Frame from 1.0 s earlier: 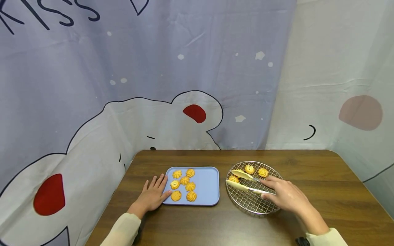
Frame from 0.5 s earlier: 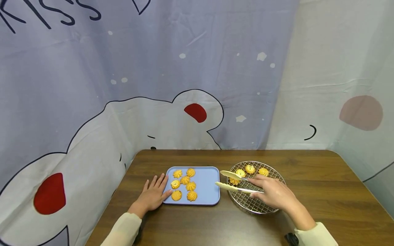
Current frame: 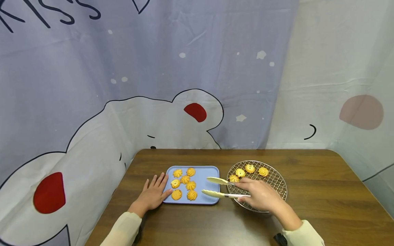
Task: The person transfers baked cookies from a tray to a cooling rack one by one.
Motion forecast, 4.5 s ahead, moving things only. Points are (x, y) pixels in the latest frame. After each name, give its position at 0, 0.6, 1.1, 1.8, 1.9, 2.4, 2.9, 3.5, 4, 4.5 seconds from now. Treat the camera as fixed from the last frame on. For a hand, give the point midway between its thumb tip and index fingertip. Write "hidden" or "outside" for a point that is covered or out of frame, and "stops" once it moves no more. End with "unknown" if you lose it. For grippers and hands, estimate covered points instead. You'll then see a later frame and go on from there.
metal tongs with cream tips: (228, 189) (219, 194) (213, 194) (212, 194) (212, 194) (212, 194) (222, 190) (241, 189) (253, 189) (266, 188)
golden swirl cookie: (192, 195) (192, 195) (192, 195) (192, 195) (192, 195) (192, 195) (200, 188) (217, 184) (228, 181) (241, 180)
right hand: (233, 190) (223, 194) (217, 194) (215, 193) (215, 193) (216, 194) (226, 191) (246, 191) (257, 192) (270, 191)

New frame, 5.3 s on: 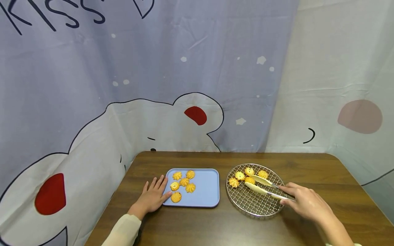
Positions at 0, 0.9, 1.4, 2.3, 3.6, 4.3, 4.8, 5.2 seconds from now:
metal tongs with cream tips: (273, 191) (273, 191) (264, 187) (240, 187) (216, 190) (210, 191) stops
right hand: (275, 193) (274, 193) (266, 188) (243, 188) (219, 191) (212, 191) stops

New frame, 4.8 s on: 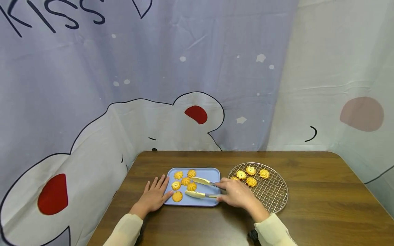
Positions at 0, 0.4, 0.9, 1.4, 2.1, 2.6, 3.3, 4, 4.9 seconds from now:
metal tongs with cream tips: (211, 190) (210, 190) (215, 190) (227, 190) (252, 192) (266, 192) (281, 195) (288, 195) (287, 194)
golden star-shaped cookie: (191, 187) (192, 187) (195, 187) (206, 185) (228, 182) (242, 181) (257, 183) (265, 183) (265, 185)
right hand: (213, 190) (213, 190) (218, 190) (230, 191) (255, 194) (268, 195) (284, 200) (290, 200) (290, 199)

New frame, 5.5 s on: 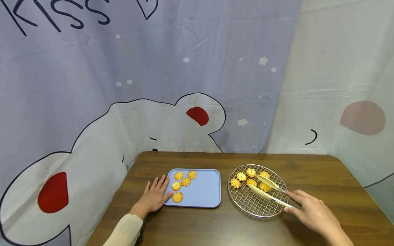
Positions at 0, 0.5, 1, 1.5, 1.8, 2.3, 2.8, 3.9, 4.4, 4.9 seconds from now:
metal tongs with cream tips: (278, 195) (268, 191) (254, 189) (243, 185) (235, 183) (224, 181) (216, 179) (211, 178) (214, 179) (222, 180)
golden swirl cookie: (192, 175) (192, 175) (192, 175) (192, 175) (192, 175) (192, 175) (192, 175) (192, 175) (194, 173) (201, 174)
right hand: (280, 198) (270, 194) (257, 190) (245, 185) (238, 184) (225, 181) (217, 180) (211, 180) (215, 179) (225, 181)

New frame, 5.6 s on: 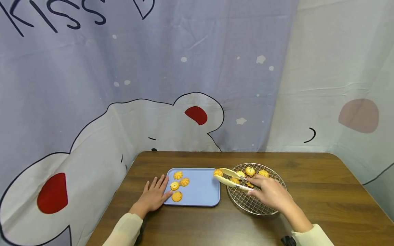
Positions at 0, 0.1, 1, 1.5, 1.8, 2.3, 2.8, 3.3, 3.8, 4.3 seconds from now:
metal tongs with cream tips: (241, 182) (243, 184) (260, 193) (262, 198) (262, 200) (262, 199) (254, 195) (241, 190) (223, 186) (212, 185)
golden swirl cookie: (218, 174) (220, 174) (235, 182) (237, 188) stops
right hand: (244, 184) (247, 185) (263, 196) (266, 202) (266, 203) (266, 202) (257, 197) (244, 191) (226, 187) (214, 185)

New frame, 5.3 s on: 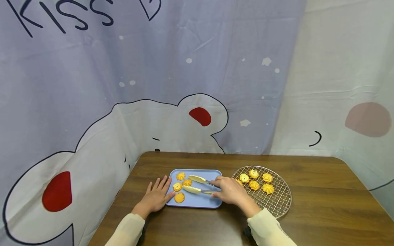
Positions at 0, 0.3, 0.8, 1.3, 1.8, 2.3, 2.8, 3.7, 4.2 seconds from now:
metal tongs with cream tips: (206, 187) (206, 187) (209, 188) (210, 189) (217, 191) (231, 192) (248, 197) (275, 205) (280, 208)
golden star-shaped cookie: (187, 183) (187, 183) (188, 184) (190, 185) (195, 185) (209, 183) (223, 185) (247, 189) (252, 193)
right hand: (208, 187) (208, 187) (210, 188) (212, 189) (220, 192) (235, 195) (252, 201) (277, 210) (283, 214)

